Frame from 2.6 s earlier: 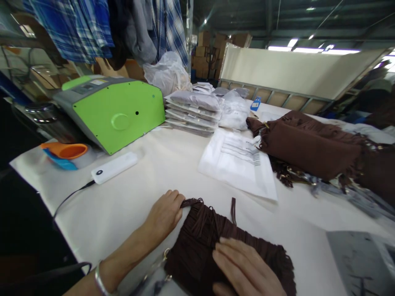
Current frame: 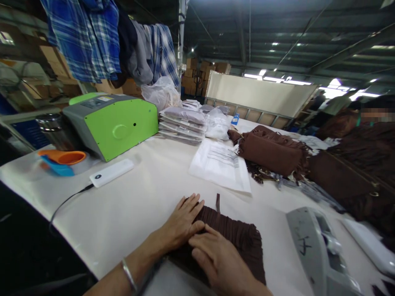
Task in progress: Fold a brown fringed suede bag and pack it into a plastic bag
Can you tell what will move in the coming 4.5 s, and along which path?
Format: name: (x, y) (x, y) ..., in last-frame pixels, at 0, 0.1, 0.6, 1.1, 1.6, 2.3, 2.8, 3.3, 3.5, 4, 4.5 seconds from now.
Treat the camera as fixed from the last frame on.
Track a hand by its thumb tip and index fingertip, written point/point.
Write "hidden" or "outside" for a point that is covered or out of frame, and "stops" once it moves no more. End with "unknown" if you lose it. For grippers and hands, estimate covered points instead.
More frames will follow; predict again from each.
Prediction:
brown fringed suede bag: (221, 245) (220, 249) (222, 250) (213, 254) (217, 251) stops
left hand: (203, 221)/(205, 201) (206, 227)/(206, 204) (214, 243)/(217, 212) (172, 235)/(178, 236) (188, 249)/(194, 254) (248, 241)/(254, 227) (245, 218)/(245, 222) (244, 225)/(249, 225) (246, 235)/(253, 235) (232, 221)/(242, 220) (243, 238)/(246, 241)
right hand: (196, 247)/(187, 238) (216, 215)/(210, 219) (217, 197)/(219, 197) (215, 230)/(214, 231) outside (258, 233)/(249, 228) (264, 233)/(257, 221) (254, 229)/(246, 221) (255, 237)/(248, 234) (250, 264)/(245, 263) (251, 266)/(246, 266)

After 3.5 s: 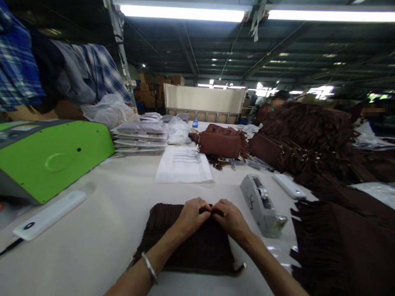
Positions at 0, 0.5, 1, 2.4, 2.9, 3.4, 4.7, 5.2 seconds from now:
brown fringed suede bag: (188, 238) (188, 239) (187, 238) (185, 223) (184, 228) (188, 238) (188, 219) (185, 228)
left hand: (207, 214)/(212, 212) (195, 209)/(204, 204) (207, 218)/(210, 220) unknown
right hand: (216, 213)/(211, 213) (215, 237)/(211, 237) (216, 237)/(212, 239) (194, 240)/(193, 209) (189, 257)/(192, 218) (181, 240)/(186, 212) (200, 231)/(197, 215) unknown

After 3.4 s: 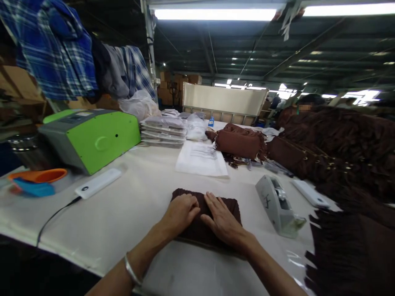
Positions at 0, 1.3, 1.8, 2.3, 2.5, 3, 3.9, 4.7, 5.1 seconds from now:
brown fringed suede bag: (206, 219) (203, 205) (202, 212) (200, 220) (208, 223) (204, 223) (206, 226) (205, 223) (205, 222)
left hand: (195, 207)/(195, 209) (196, 202)/(197, 191) unknown
right hand: (200, 219)/(204, 198) (215, 217)/(213, 202) unknown

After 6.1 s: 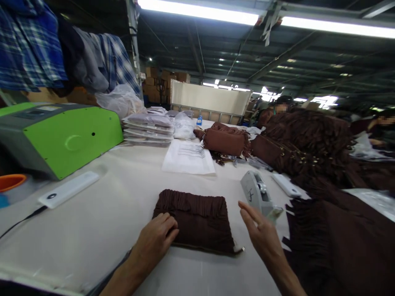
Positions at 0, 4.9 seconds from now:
brown fringed suede bag: (194, 220) (188, 206)
left hand: (173, 227)/(174, 230) (192, 161)/(193, 156)

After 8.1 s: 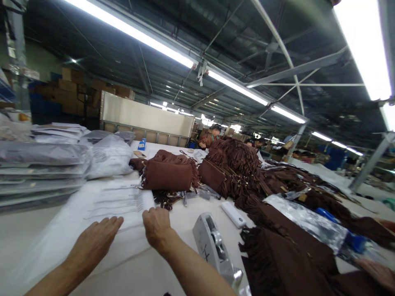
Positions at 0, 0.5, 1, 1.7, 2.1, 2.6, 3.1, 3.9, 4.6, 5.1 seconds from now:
translucent printed plastic bag: (99, 222) (104, 226) (110, 198) (107, 274) (110, 288) outside outside hidden hidden outside
right hand: (145, 224)/(144, 220) (172, 221)/(167, 218) (160, 203)/(167, 201) (152, 285)/(158, 279) outside/(168, 295) (169, 289)/outside outside unknown

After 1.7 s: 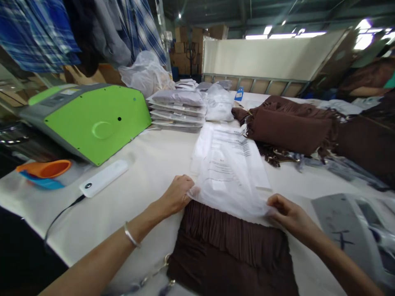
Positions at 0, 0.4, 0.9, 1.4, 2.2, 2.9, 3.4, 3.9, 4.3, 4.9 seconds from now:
brown fringed suede bag: (231, 255) (231, 255) (231, 255) (231, 255) (231, 255) (231, 255) (231, 255) (231, 255) (231, 236) (229, 236)
translucent printed plastic bag: (228, 181) (231, 189) (232, 197) (233, 212) hidden hidden (228, 252) (226, 212) (227, 220) (226, 219)
left hand: (199, 187)/(193, 195) (199, 189)/(194, 203) (199, 203)/(201, 213) (194, 215)/(196, 208) unknown
right hand: (266, 210)/(270, 209) (271, 221)/(278, 226) (291, 227)/(294, 238) (335, 288)/(316, 259) unknown

